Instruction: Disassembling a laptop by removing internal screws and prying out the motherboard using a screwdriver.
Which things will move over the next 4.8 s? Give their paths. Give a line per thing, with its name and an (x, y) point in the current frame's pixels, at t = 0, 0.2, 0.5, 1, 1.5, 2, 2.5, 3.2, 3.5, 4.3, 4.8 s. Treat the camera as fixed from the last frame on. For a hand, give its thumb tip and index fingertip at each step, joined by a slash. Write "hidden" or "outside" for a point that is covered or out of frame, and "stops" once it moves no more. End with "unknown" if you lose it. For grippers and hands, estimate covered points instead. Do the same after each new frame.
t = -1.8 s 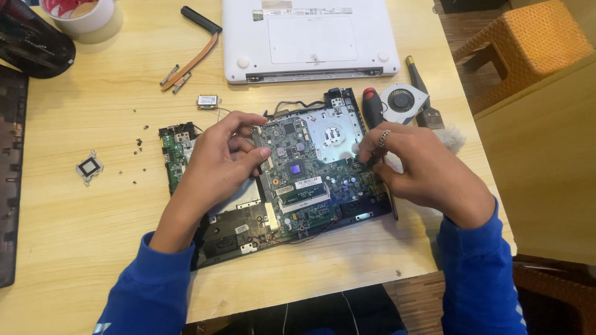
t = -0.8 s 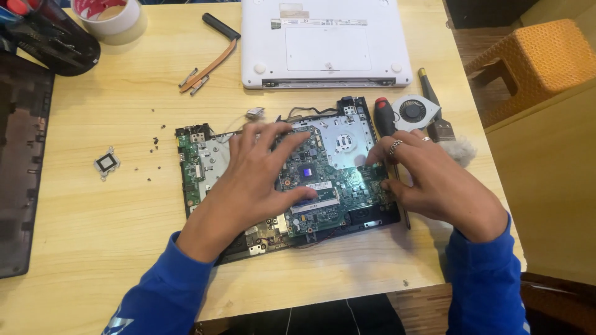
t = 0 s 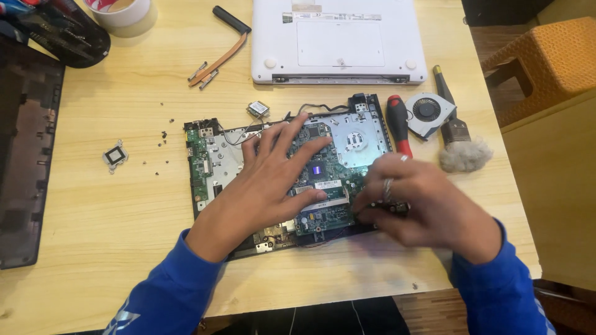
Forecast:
red and black screwdriver: (402, 141) (402, 141) (402, 141) (402, 141) (402, 141) (379, 172) (416, 171) (417, 158) (417, 157) (399, 178) (413, 184)
tiny black screw: hidden hidden hidden hidden hidden hidden hidden hidden hidden (200, 108) (304, 163)
left hand: (328, 193)/(330, 144) (327, 192)/(333, 148) (328, 195)/(331, 151) (336, 218)/(334, 152) (338, 218)/(343, 164) (175, 100)/(177, 93) (144, 117)/(148, 134) (193, 142)/(170, 91) (170, 132)/(167, 117) (198, 105)/(193, 115) (301, 153)/(301, 171)
right hand: (364, 214)/(357, 211) (323, 241)/(327, 239) (339, 242)/(346, 246) (366, 186)/(363, 188) (400, 146)/(413, 130) (403, 155)/(420, 126) (444, 132)/(433, 110) (458, 135)/(454, 106) (457, 133)/(453, 107) (425, 153)/(431, 126) (437, 172)/(470, 145)

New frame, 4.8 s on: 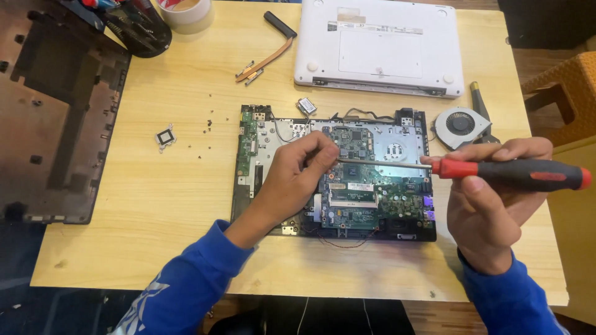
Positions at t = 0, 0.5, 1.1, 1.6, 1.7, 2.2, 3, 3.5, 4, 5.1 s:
red and black screwdriver: (458, 168) (449, 172) (463, 179) (428, 192) (426, 193) (456, 189) (448, 191) (438, 206) (432, 200) (427, 212)
tiny black screw: (337, 159) (337, 156) (355, 218) (344, 225) (343, 225) (378, 224) (378, 223) hidden hidden hidden
left hand: (336, 149)/(332, 166) (335, 150)/(330, 164) (341, 217)/(342, 182) (343, 232)/(355, 187) (341, 233)/(355, 186) (347, 229)/(364, 193) (348, 230)/(363, 195) (397, 242)/(388, 210) (402, 223)/(397, 222) (399, 232)/(397, 225)
right hand: (467, 179)/(503, 157) (458, 181)/(500, 163) (476, 177)/(496, 146) (437, 189)/(461, 161) (436, 192)/(460, 163) (467, 177)/(487, 154) (458, 184)/(478, 160) (418, 211)/(433, 200) (430, 217)/(407, 195) (401, 235)/(400, 208)

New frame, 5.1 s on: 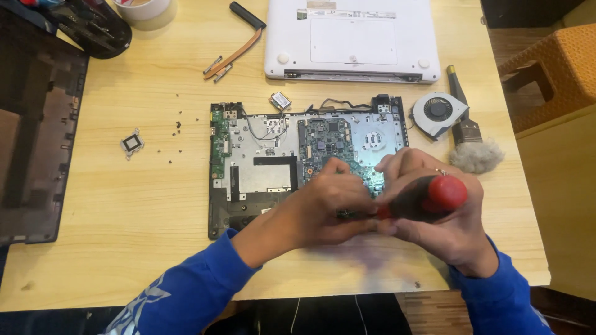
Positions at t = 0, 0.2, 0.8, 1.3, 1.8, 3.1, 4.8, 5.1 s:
red and black screwdriver: (402, 206) (414, 211) (419, 204) (416, 206) (407, 200) (403, 189) (432, 209) (438, 209)
left hand: (381, 226)/(379, 219) (379, 229)/(386, 229) (375, 222)/(380, 222) (381, 222)/(389, 223) (372, 218)/(383, 219) (168, 168)/(166, 161) (303, 149)/(315, 160) (311, 159)/(308, 165)
right hand: (380, 230)/(379, 203) (401, 230)/(374, 214) (395, 227)/(393, 210) (415, 223)/(389, 189) (388, 221)/(408, 196) (389, 190)/(427, 181) (461, 220)/(429, 194) (469, 210)/(414, 185)

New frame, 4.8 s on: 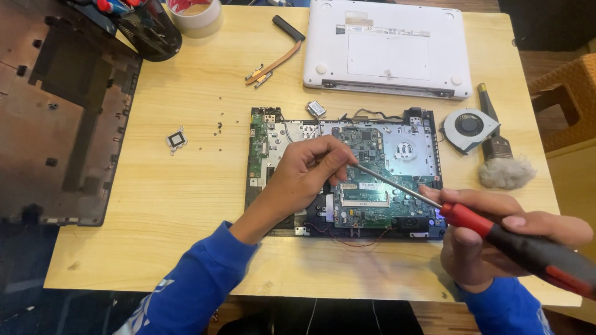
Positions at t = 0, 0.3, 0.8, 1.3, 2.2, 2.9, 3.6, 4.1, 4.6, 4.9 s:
red and black screwdriver: (468, 220) (470, 221) (468, 221) (470, 193) (480, 185) (437, 203) (441, 204) (439, 207) (434, 207) (431, 208)
tiny black screw: (352, 163) (355, 165) (354, 172) (355, 172) (360, 170) (356, 226) (358, 225) (356, 226) stops
left hand: (346, 154)/(355, 164) (353, 163)/(348, 169) (352, 164)/(353, 176) (355, 165)/(355, 178) (350, 179)/(359, 169) (355, 210)/(358, 180) (343, 257)/(375, 204) (347, 246)/(371, 208) stops
right hand: (498, 232)/(464, 205) (504, 224)/(445, 197) (506, 222)/(442, 200) (477, 194)/(518, 182) (487, 183)/(527, 176) (436, 197)/(466, 178) (437, 199)/(464, 180) (437, 202)/(462, 186) (432, 202)/(457, 184) (423, 203)/(454, 180)

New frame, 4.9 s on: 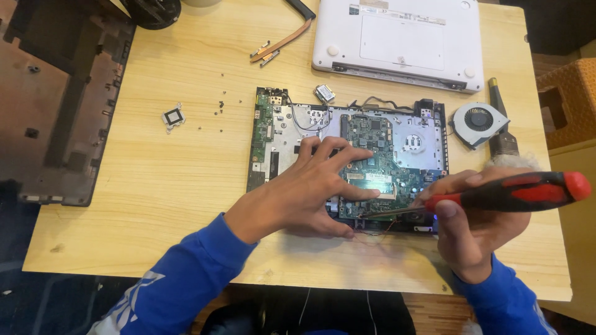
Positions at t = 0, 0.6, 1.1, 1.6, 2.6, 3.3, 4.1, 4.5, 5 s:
red and black screwdriver: (446, 202) (416, 171) (421, 176) (424, 178) (429, 179) (432, 177) (478, 162) (472, 172) (470, 174)
tiny black screw: (361, 217) (357, 219) (357, 219) (356, 218) (356, 219) (359, 215) (364, 178) (360, 176) (359, 177)
left hand: (351, 237)/(376, 199) (351, 238)/(378, 199) (352, 238)/(378, 199) (351, 240)/(378, 198) (351, 240)/(378, 200) (355, 239)/(379, 199) (363, 187)/(361, 185) (364, 186)/(354, 186) (361, 185)/(352, 183)
right hand: (438, 196)/(473, 174) (393, 173)/(400, 171) (401, 179)/(416, 160) (405, 180)/(427, 155) (415, 177)/(437, 156) (426, 171)/(450, 151) (496, 148)/(526, 136) (478, 164)/(516, 147) (476, 170)/(516, 153)

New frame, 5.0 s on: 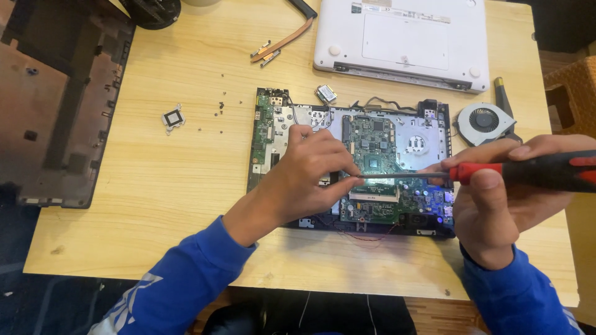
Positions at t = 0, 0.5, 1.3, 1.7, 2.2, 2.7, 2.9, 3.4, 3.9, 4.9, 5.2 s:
red and black screwdriver: (475, 173) (464, 177) (446, 181) (436, 181) (428, 187) (415, 194) (419, 218) (415, 197) (427, 209) (467, 157) (474, 133)
tiny black screw: (360, 176) (359, 174) (366, 218) (364, 219) hidden hidden hidden hidden hidden hidden hidden
left hand: (363, 184)/(354, 182) (359, 172)/(348, 176) (356, 208)/(368, 166) (349, 201)/(359, 172) (387, 223)/(380, 196) (379, 216)/(384, 215) (388, 227)/(378, 222) (387, 227)/(382, 211) (384, 218)/(395, 217) (262, 96)/(269, 97) (168, 113)/(177, 116)
right hand: (482, 169)/(523, 152) (461, 171)/(508, 155) (433, 171)/(462, 154) (424, 173)/(454, 156) (398, 190)/(417, 187) (408, 214)/(393, 182) (382, 235)/(406, 212) (394, 214)/(402, 193) (410, 232)/(415, 207) (463, 140)/(474, 139) (459, 136)/(488, 121)

